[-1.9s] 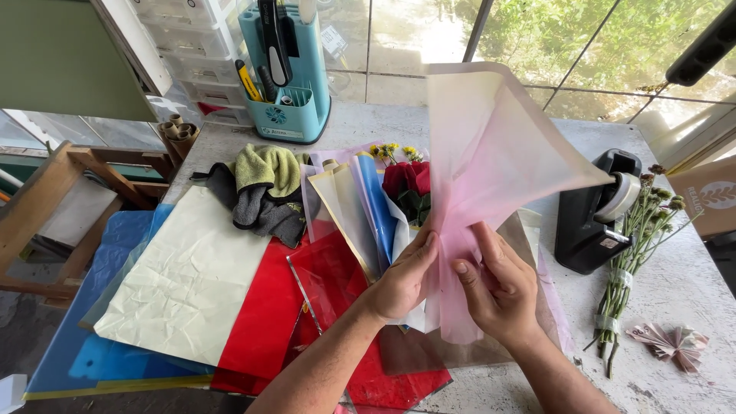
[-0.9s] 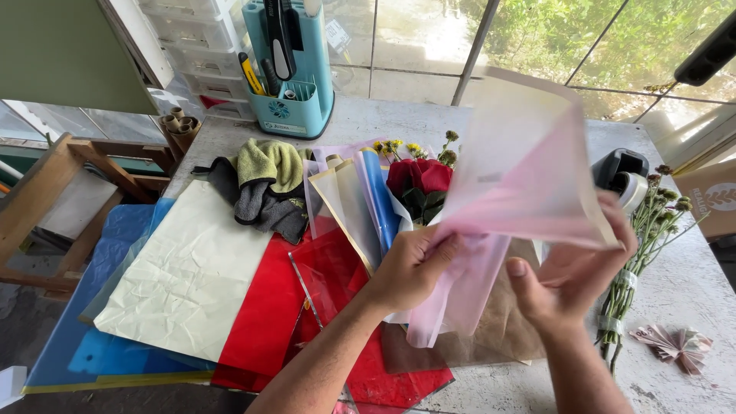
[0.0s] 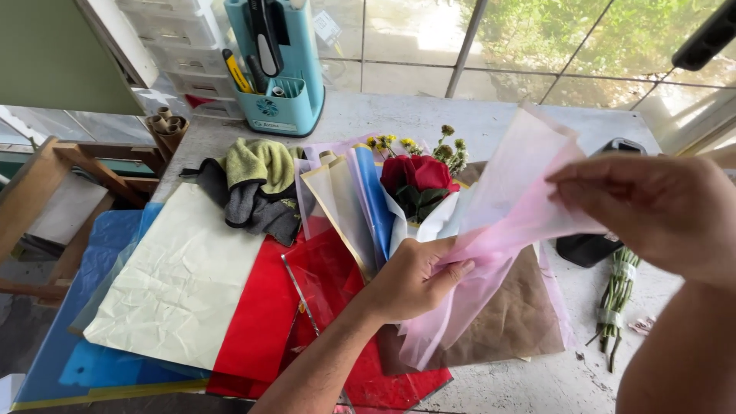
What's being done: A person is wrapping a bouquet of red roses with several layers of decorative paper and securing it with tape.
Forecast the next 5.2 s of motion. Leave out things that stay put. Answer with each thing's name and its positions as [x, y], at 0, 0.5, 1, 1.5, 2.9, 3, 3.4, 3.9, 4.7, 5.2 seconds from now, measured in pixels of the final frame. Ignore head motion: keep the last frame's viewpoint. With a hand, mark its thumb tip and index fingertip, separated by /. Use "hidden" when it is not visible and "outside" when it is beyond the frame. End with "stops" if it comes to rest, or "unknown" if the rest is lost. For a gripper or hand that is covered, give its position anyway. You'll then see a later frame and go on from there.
translucent pink wrapping sheet: [495, 230] [499, 212] [503, 231] [505, 215] [483, 231] [483, 231] [454, 236] [450, 235] [474, 238] [473, 255]
left hand: [469, 270]/[486, 238] [467, 253]/[482, 243] [475, 279]/[485, 233] [450, 242]/[454, 221] [440, 260]/[450, 195] [435, 254]/[442, 196] [447, 251]/[451, 220] [447, 246]/[455, 201] [436, 265]/[472, 234] [435, 272]/[479, 234]
right hand: [574, 191]/[558, 169] [585, 177]/[612, 110] [573, 177]/[587, 172] [599, 161]/[615, 139] [569, 170]/[585, 187] [568, 171]/[588, 188] [529, 188]/[543, 202] [529, 180]/[532, 169] [540, 179]/[573, 131] [528, 180]/[535, 180]

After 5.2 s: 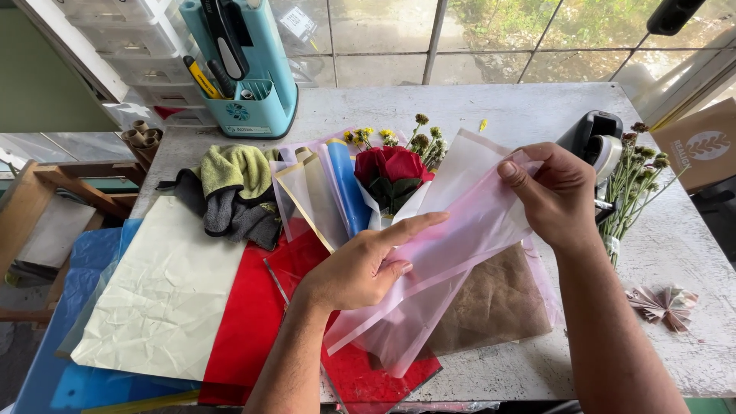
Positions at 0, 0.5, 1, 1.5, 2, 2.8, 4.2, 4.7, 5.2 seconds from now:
translucent pink wrapping sheet: [446, 244] [448, 240] [454, 239] [457, 245] [447, 259] [431, 244] [421, 191] [407, 182] [343, 170]
left hand: [407, 265]/[446, 222] [409, 258]/[446, 225] [416, 251]/[424, 253] [415, 269]/[424, 261] [428, 279]/[429, 270] [427, 257]/[432, 250] [403, 214]/[408, 194] [385, 198]/[384, 184] [329, 177]/[325, 164]
right hand: [497, 162]/[504, 161] [514, 156]/[534, 133] [534, 147]/[542, 143] [533, 149]/[543, 144] [518, 159]/[528, 155] [471, 201]/[482, 136] [400, 225]/[403, 227] [433, 256]/[429, 245] [426, 260]/[412, 216]

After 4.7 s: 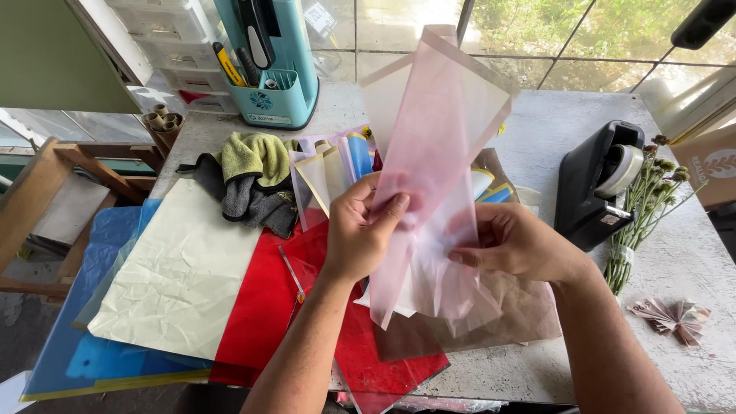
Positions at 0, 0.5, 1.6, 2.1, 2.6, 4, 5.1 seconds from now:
translucent pink wrapping sheet: [430, 178] [367, 163] [467, 177] [569, 136] [573, 139] [561, 139] [570, 134]
wrapped red rose bouquet: [357, 173] [357, 173] [357, 173] [357, 173] [427, 210] [434, 203] [398, 134]
left hand: [408, 193]/[408, 179] [353, 169]/[350, 156] [433, 214]/[425, 167] [345, 175]/[320, 179] [360, 179]/[314, 174] [420, 246]/[359, 163] [410, 201]/[391, 205]
right hand: [450, 254]/[447, 243] [444, 257]/[432, 213] [449, 215]/[451, 243] [552, 166]/[553, 182] [557, 164]/[560, 178] [549, 165]/[553, 180] [557, 166]/[574, 192]

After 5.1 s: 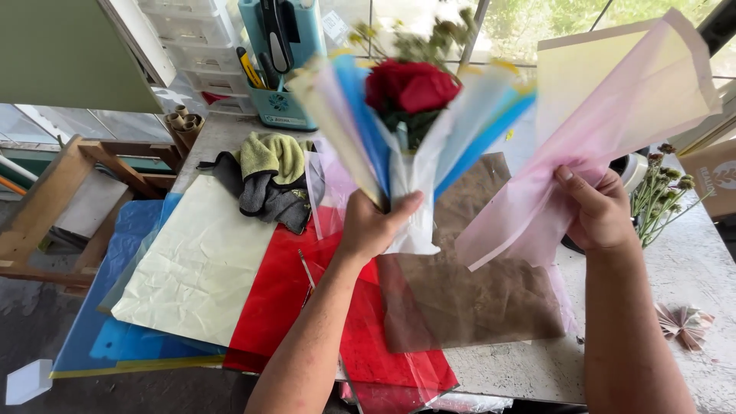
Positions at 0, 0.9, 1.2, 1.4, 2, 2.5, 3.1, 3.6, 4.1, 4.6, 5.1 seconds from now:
translucent pink wrapping sheet: [575, 140] [565, 154] [552, 161] [554, 162] [563, 173] [556, 190] [564, 194] [590, 223] [621, 248] [626, 253] [608, 131]
wrapped red rose bouquet: [412, 132] [429, 143] [434, 147] [437, 145] [445, 155] [447, 156] [444, 150] [467, 168] [485, 178] [486, 179] [452, 150]
left hand: [419, 199]/[401, 203] [455, 227]/[444, 200] [452, 222]/[450, 199] [454, 222]/[455, 195] [459, 233]/[453, 209] [460, 235]/[449, 215] [442, 236]/[440, 206] [446, 251]/[447, 227] [451, 260]/[448, 243] [449, 259]/[447, 243] [433, 240]/[431, 214]
right hand: [562, 171]/[578, 196] [487, 186]/[477, 183] [486, 183]/[473, 185] [477, 196]/[461, 196] [472, 214]/[463, 191] [561, 198]/[504, 167] [509, 198]/[488, 198] [526, 192]/[501, 188] [541, 222]/[517, 215] [549, 224]/[521, 213] [558, 222]/[527, 207]

